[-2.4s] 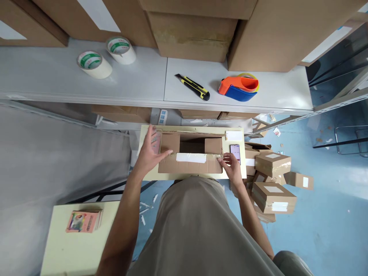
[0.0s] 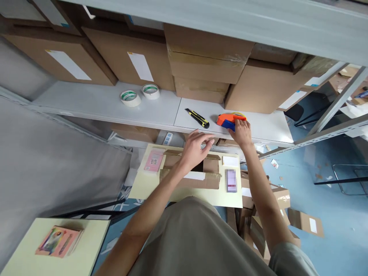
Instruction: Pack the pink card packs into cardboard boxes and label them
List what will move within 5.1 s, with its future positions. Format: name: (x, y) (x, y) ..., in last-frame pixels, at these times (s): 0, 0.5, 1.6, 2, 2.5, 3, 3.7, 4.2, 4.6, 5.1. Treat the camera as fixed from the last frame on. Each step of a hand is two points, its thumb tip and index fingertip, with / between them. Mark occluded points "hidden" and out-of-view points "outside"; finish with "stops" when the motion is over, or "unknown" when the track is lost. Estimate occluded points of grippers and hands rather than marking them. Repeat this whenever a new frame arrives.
small brown cardboard box: (195, 172) (195, 172) (195, 172) (195, 172) (195, 172) (195, 172) (195, 172) (193, 169) (186, 174) (191, 176)
orange and blue tape dispenser: (231, 121) (214, 144) (171, 173) (164, 182) (156, 185) (154, 185) (153, 164) (153, 162) (153, 168) (156, 170)
left hand: (213, 140)/(215, 138) (200, 160)/(200, 160) (133, 163)/(153, 159) (132, 169)/(142, 172) (125, 176)/(137, 177) (133, 175)/(146, 181) (157, 162)/(162, 168) (168, 164)/(170, 164) (168, 182)/(159, 150) (172, 177)/(164, 155)
right hand: (229, 127)/(233, 120) (211, 152)/(218, 149) (168, 185)/(174, 175) (163, 194)/(169, 183) (153, 196)/(161, 185) (145, 189)/(162, 188) (142, 168)/(161, 170) (142, 165)/(162, 167) (141, 171)/(162, 173) (143, 174)/(166, 175)

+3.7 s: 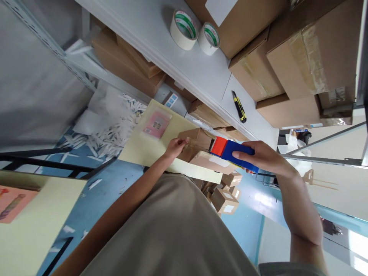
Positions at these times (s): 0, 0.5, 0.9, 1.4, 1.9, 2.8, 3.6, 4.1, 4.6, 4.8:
small brown cardboard box: (202, 149) (203, 150) (206, 155) (207, 158) (211, 159) (212, 161) stops
orange and blue tape dispenser: (233, 153) (228, 149) (228, 155) (227, 157) (234, 164) (225, 164) (239, 168) (253, 174) (247, 174) (241, 172)
left hand: (193, 138)/(188, 143) (192, 140)/(189, 140) (207, 163)/(209, 130) (199, 156)/(203, 134) (198, 158)/(204, 138) (199, 151)/(192, 147) (199, 153)/(194, 151) (202, 152)/(197, 152) stops
right hand: (230, 156)/(239, 161) (225, 151)/(235, 157) (225, 158)/(235, 162) (224, 160)/(236, 164) (232, 166)/(241, 169) (224, 165)/(229, 167) (242, 172)/(243, 173) (256, 177)/(257, 178) (252, 175)/(251, 176) (243, 173)/(245, 174)

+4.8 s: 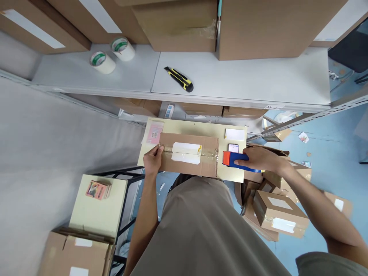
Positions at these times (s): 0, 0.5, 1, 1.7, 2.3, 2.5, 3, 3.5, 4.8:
small brown cardboard box: (188, 155) (189, 153) (179, 155) (179, 155) (175, 150) (170, 151) (162, 132) (159, 137) (159, 137)
orange and blue tape dispenser: (240, 160) (235, 154) (236, 108) (230, 77) stops
left hand: (162, 147)/(164, 148) (160, 145)/(162, 144) (211, 122)/(215, 106) (169, 136)/(166, 125) (167, 148)/(166, 150) (160, 147)/(164, 152) (156, 154)/(159, 152) (162, 146)/(165, 142) (152, 149)/(150, 141)
right hand: (235, 161)/(247, 163) (230, 159)/(239, 156) (234, 115)/(243, 111) (221, 111)/(223, 97) (207, 153)/(219, 149) (209, 153)/(217, 150) (204, 161)/(206, 161) (213, 154)/(214, 154) (214, 153)/(216, 151)

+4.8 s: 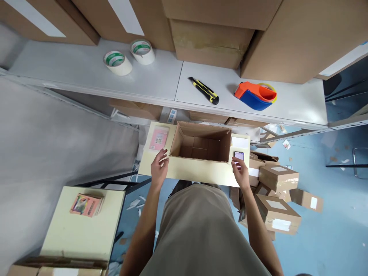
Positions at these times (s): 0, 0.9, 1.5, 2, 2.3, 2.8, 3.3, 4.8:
pink card pack in clear sleeve: (159, 139) (159, 139) (159, 139) (158, 140) (154, 141) (122, 145) (189, 137) (189, 141)
left hand: (168, 157)/(165, 149) (175, 156)/(168, 149) (142, 149)/(145, 146) (153, 147)/(153, 142) (151, 147)/(153, 145) (100, 137)/(126, 140) (174, 139)/(180, 135) (187, 159)/(186, 149)
right hand: (233, 161)/(231, 159) (229, 160)/(230, 161) (142, 153)/(143, 151) unknown

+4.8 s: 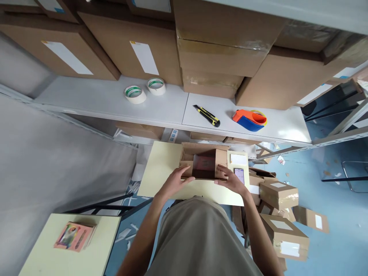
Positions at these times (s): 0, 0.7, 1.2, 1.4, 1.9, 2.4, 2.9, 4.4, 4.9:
small brown cardboard box: (204, 163) (204, 161) (204, 161) (202, 163) (203, 161) (205, 162) (205, 167) (199, 170) (199, 170)
left hand: (193, 176)/(191, 167) (192, 170)/(189, 167) (190, 160)/(183, 140) (187, 161)/(185, 144) (192, 160)/(185, 142) (188, 162)/(189, 154) (186, 165)/(185, 160) (200, 151)/(203, 149) (233, 145)/(228, 151)
right hand: (215, 179)/(215, 168) (217, 173)/(219, 162) (222, 165)/(232, 150) (223, 165)/(231, 150) (222, 165)/(226, 156) (223, 163)/(227, 153) (226, 168)/(226, 165) (241, 153)/(238, 149) (246, 126)/(249, 119)

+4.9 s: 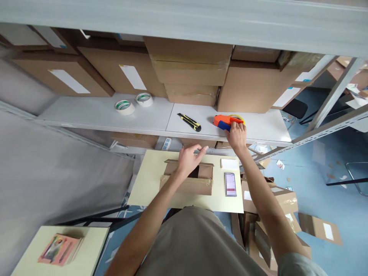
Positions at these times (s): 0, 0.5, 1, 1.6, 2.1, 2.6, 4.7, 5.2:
orange and blue tape dispenser: (228, 123) (196, 161) (170, 174) (156, 185) (155, 184) (156, 176) (146, 180) (172, 181)
left hand: (206, 147)/(203, 153) (190, 171)/(191, 170) (154, 177)/(164, 177) (139, 173)/(148, 177) (140, 173)/(150, 178) (149, 169)/(157, 172) unknown
right hand: (225, 130)/(229, 124) (194, 169)/(199, 166) (167, 182)/(175, 179) (152, 194)/(162, 188) (149, 186)/(163, 186) (147, 177)/(164, 180) (139, 181)/(155, 184) (165, 182)/(181, 184)

